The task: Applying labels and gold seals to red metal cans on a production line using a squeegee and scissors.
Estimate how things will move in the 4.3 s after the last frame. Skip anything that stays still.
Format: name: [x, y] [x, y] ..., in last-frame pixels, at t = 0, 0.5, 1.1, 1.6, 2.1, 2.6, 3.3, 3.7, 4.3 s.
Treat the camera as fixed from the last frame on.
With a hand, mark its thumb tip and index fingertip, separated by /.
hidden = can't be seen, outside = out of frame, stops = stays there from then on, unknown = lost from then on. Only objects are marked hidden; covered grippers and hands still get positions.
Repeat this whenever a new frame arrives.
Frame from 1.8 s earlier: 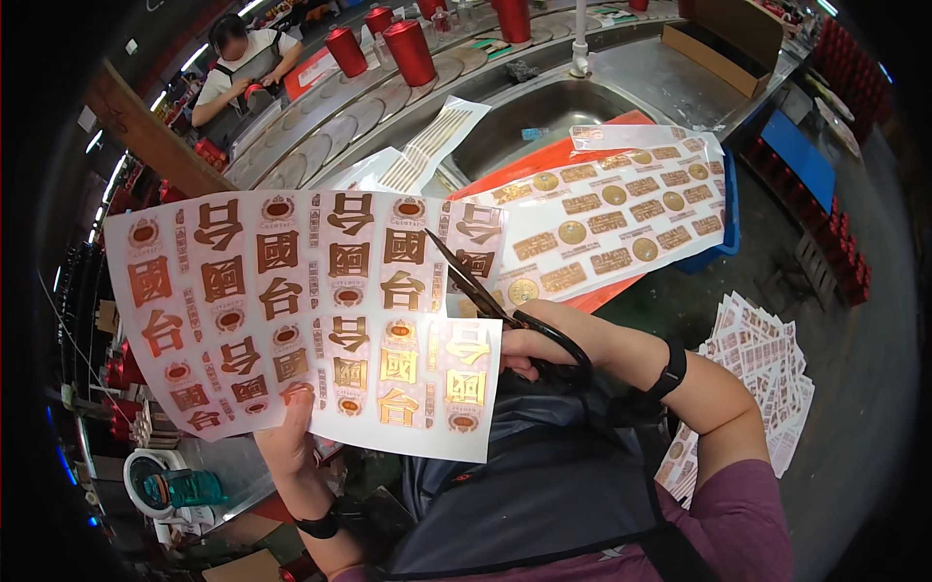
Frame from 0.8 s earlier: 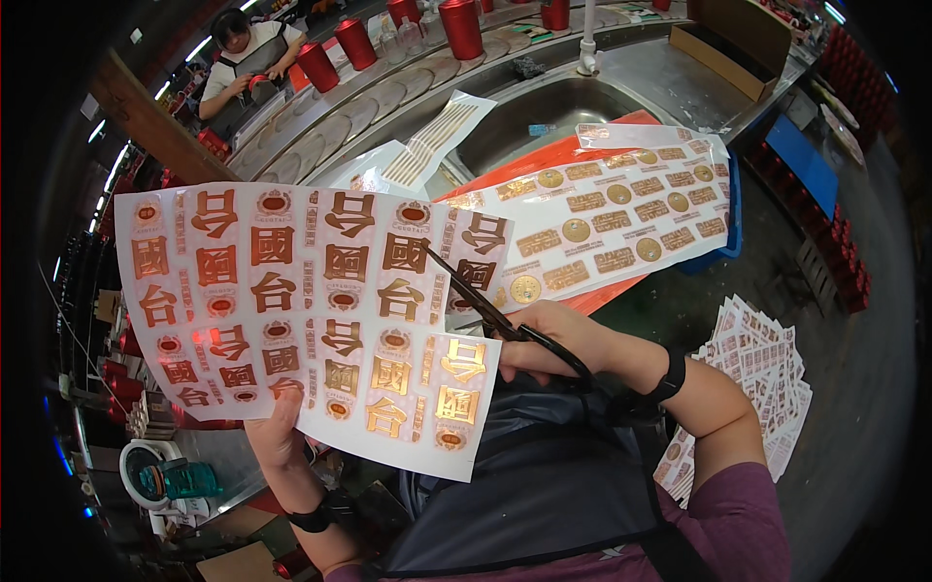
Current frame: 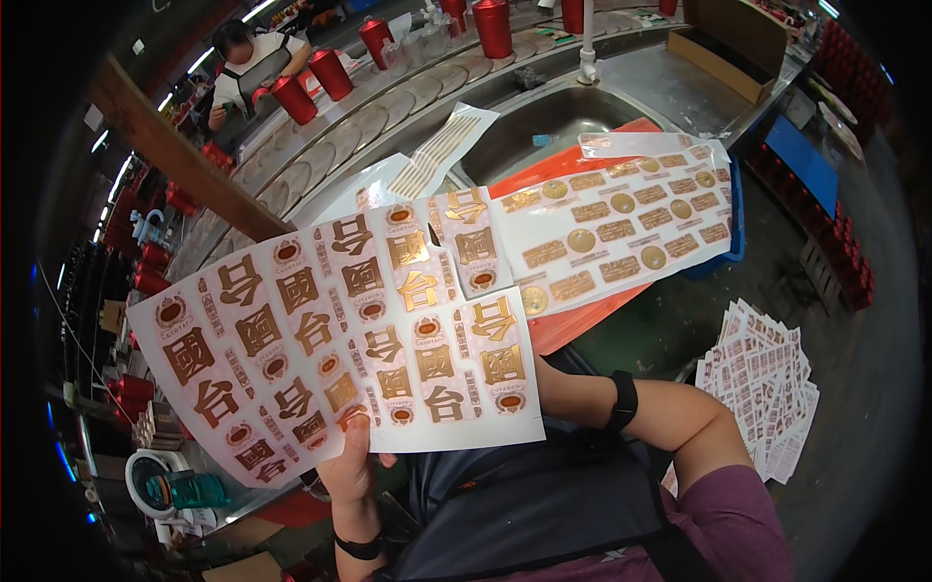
decal sheet with large gold Chinese characters: [338, 332] [338, 366] [313, 399] [577, 183] [669, 173] [627, 106] [504, 110] [574, 99] [537, 53]
black scissors: [435, 237] [415, 261] [414, 319] [725, 199] [806, 257] [750, 125] [682, 68] [722, 90] [662, 54]
small decal offcut with gold characters: [472, 237] [450, 263] [434, 289] [421, 310] [440, 305] [241, 344] [318, 481] hidden hidden
left hand: [357, 416]/[357, 393] [356, 437]/[357, 414] [316, 459]/[296, 431] [419, 387]/[392, 334] [427, 303]/[405, 296] [225, 377]/[227, 373] [321, 485]/[323, 484] [333, 459]/[334, 461] [346, 495]/[343, 496]
right hand: [471, 340]/[435, 338] [443, 349]/[419, 345] [405, 330]/[406, 370] [682, 205]/[683, 188] [776, 238]/[765, 217] [757, 150]/[734, 127] [649, 103]/[636, 59] [667, 69]/[668, 64] [637, 67]/[643, 54]

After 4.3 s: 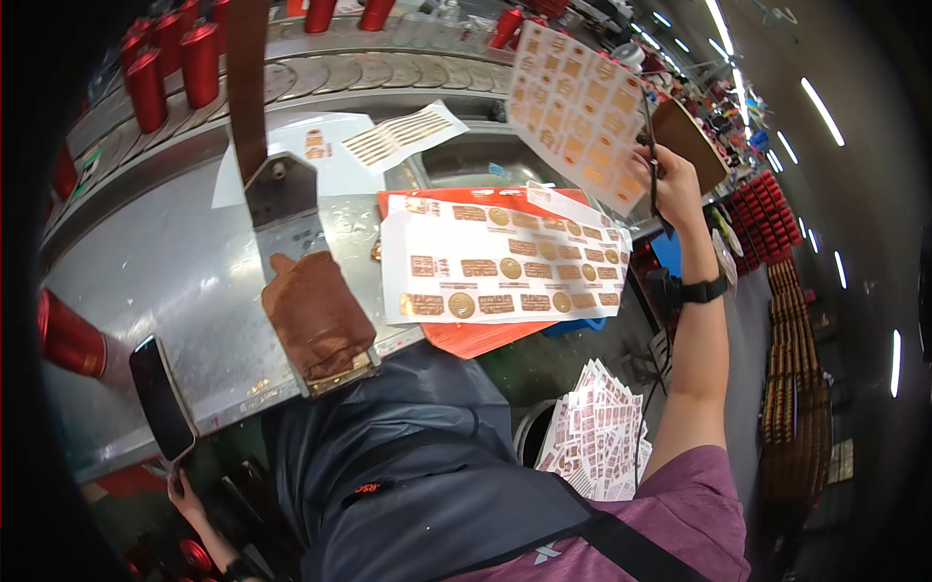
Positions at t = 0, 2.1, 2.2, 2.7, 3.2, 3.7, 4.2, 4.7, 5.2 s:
decal sheet with large gold Chinese characters: [578, 113] [510, 158] [510, 158] [510, 158] [510, 158] [510, 158] [498, 160] [521, 150] [481, 177]
black scissors: [652, 163] [671, 239] [667, 315] [590, 444] [589, 440] stops
left hand: [179, 471]/[174, 470] [253, 488]/[260, 506] [271, 493]/[274, 510] [306, 500]/[310, 501] [240, 463]/[263, 457] [187, 385]/[208, 398] [206, 364]/[224, 379] [213, 343]/[226, 364] [205, 363]/[223, 382]
right hand: [631, 162]/[637, 155] [649, 246]/[658, 259] [647, 321]/[655, 335] [609, 432]/[623, 439] [521, 343]/[502, 405] [514, 68]/[507, 96] [522, 134]/[519, 131] [536, 129]/[535, 128] [504, 156]/[506, 151]

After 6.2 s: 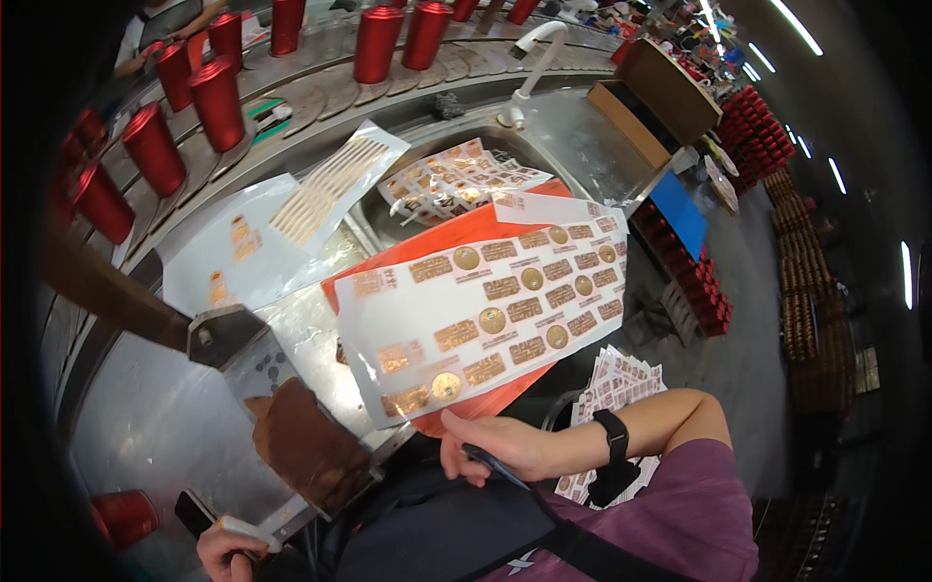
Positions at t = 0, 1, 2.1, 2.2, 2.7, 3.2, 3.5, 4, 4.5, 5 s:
blue squeegee: [495, 467] [401, 99] [337, 357] [319, 366] [362, 382] [505, 236] [545, 265] [486, 266] [466, 235] [463, 230]
red metal can: [218, 105] [218, 105] [262, 427] [264, 443] [268, 436] [267, 413] stops
gold label strip with round seal: [466, 258] [466, 258] [466, 258] [466, 258] [466, 258] [466, 258] [466, 258] [427, 268] [457, 258] [457, 255]
left hand: [244, 550]/[261, 543] [218, 541]/[235, 535] [323, 491]/[193, 364] [310, 476]/[210, 376] [247, 423]/[238, 385] [234, 422]/[229, 390] [219, 447]/[216, 413] [220, 458]/[214, 424] stops
right hand: [443, 405]/[445, 471] [351, 84]/[363, 79] [195, 349]/[218, 301] [212, 359]/[223, 335] [288, 396]/[270, 352] [443, 228]/[440, 223] [499, 258]/[495, 242] [436, 266]/[422, 235] [422, 249]/[421, 240] [420, 251]/[418, 242]

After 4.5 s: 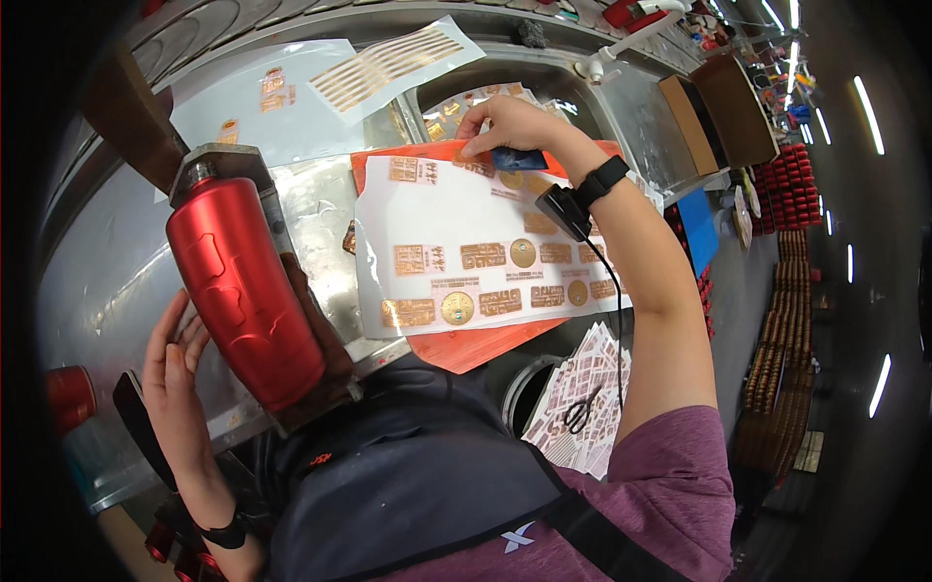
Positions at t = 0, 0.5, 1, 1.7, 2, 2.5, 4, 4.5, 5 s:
blue squeegee: [518, 159] [518, 152] [514, 157] [474, 466] [417, 509] [467, 455] [419, 336] [410, 337] [402, 342]
gold label strip with round seal: [505, 178] [506, 175] [499, 165] [264, 508] [266, 520] [323, 483] [263, 354] stops
left hand: [169, 340]/[180, 296] [163, 339]/[175, 301] [151, 340]/[163, 299] [352, 445]/[299, 321] [322, 463]/[284, 400] [280, 477]/[258, 462] [226, 360]/[227, 336] [221, 354]/[228, 334] [159, 346]/[148, 303]
right hand: [467, 157]/[468, 149] [465, 158]/[464, 149] [469, 127]/[471, 121] [364, 370]/[340, 347] [317, 448]/[271, 457] [384, 464]/[353, 427] [335, 298]/[338, 297] [331, 292]/[337, 291] [324, 297]/[330, 296]

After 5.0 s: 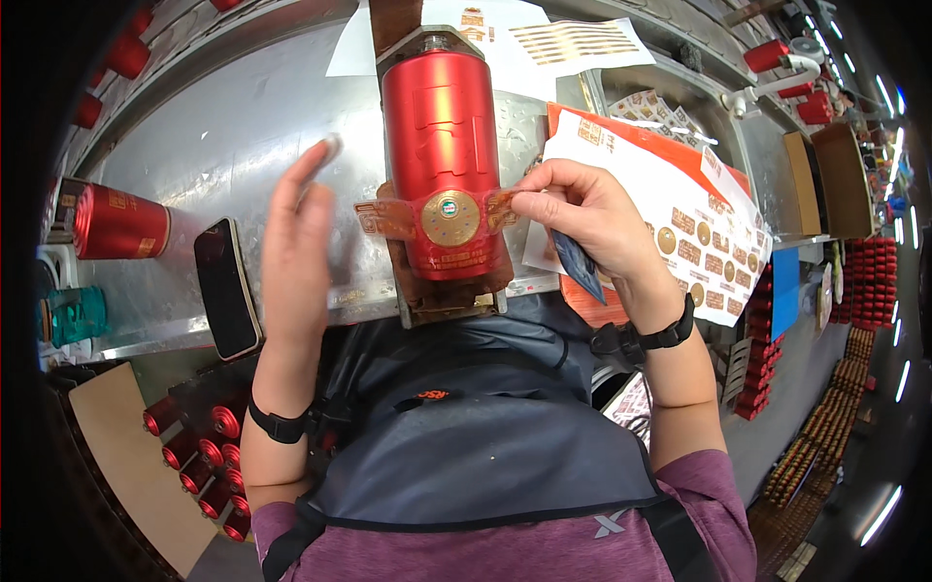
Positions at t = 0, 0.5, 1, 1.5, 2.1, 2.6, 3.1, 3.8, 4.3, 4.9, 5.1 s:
blue squeegee: [577, 265] [566, 266] [568, 266] [567, 265] [560, 264] [558, 262] [556, 264] [563, 287] [563, 279] stops
gold label strip with round seal: [450, 218] [434, 220] [435, 220] [435, 217] [429, 220] [429, 216] [427, 222] [428, 215] [448, 208] [453, 211] [460, 214]
left hand: [310, 183]/[308, 146] [444, 213]/[394, 132] [427, 217]/[385, 135] [447, 226]/[385, 127] [469, 255]/[371, 120] unknown
right hand: [519, 199]/[518, 203] [507, 202]/[506, 205] [507, 205]/[505, 205] [505, 198]/[505, 202] [498, 200]/[498, 207] [496, 202]/[496, 209] [493, 207]/[494, 213] [501, 224]/[499, 211] [506, 208]/[499, 215] stops

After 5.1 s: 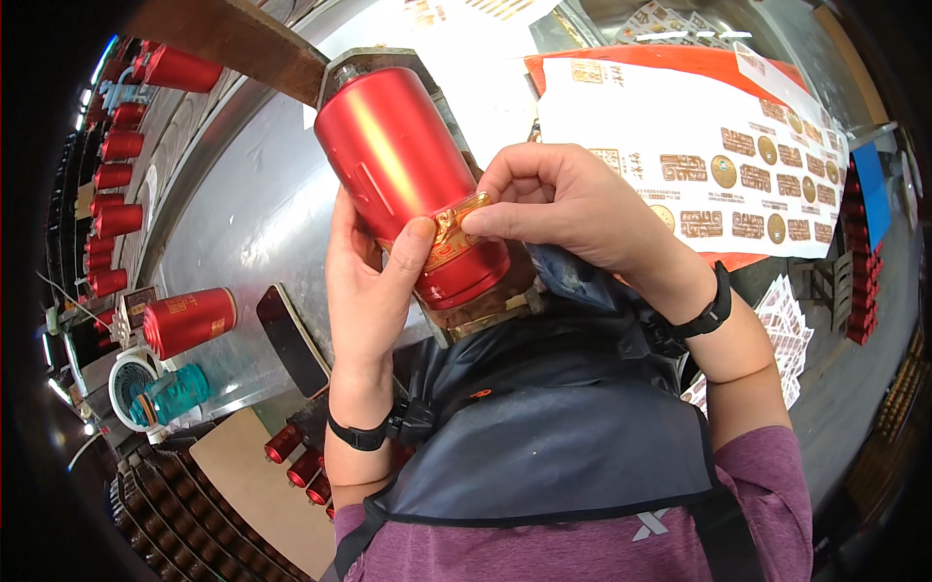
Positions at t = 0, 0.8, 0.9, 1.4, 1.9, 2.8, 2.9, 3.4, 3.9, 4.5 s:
blue squeegee: [571, 275] [568, 275] [568, 275] [564, 274] [566, 269] [545, 272] [559, 263] [557, 261] [532, 165] [532, 137]
gold label strip with round seal: [441, 234] [431, 232] [430, 232] [436, 234] [437, 233] [424, 238] [430, 237] [427, 237] [436, 240] [418, 252]
left hand: [425, 221]/[388, 164] [443, 241]/[385, 168] [440, 243]/[385, 170] [426, 231]/[383, 174] [425, 236]/[384, 173] [427, 245]/[375, 174] [428, 245]/[375, 175] [427, 247]/[378, 178] [466, 291]/[332, 175] [456, 292]/[334, 187]
right hand: [477, 220]/[481, 220] [472, 223]/[484, 218] [470, 223]/[483, 218] [470, 218]/[479, 221] [469, 222]/[483, 223] [449, 225]/[457, 169] [458, 210]/[461, 174] [474, 205]/[468, 184] [538, 188]/[526, 146] [518, 164]/[533, 145]

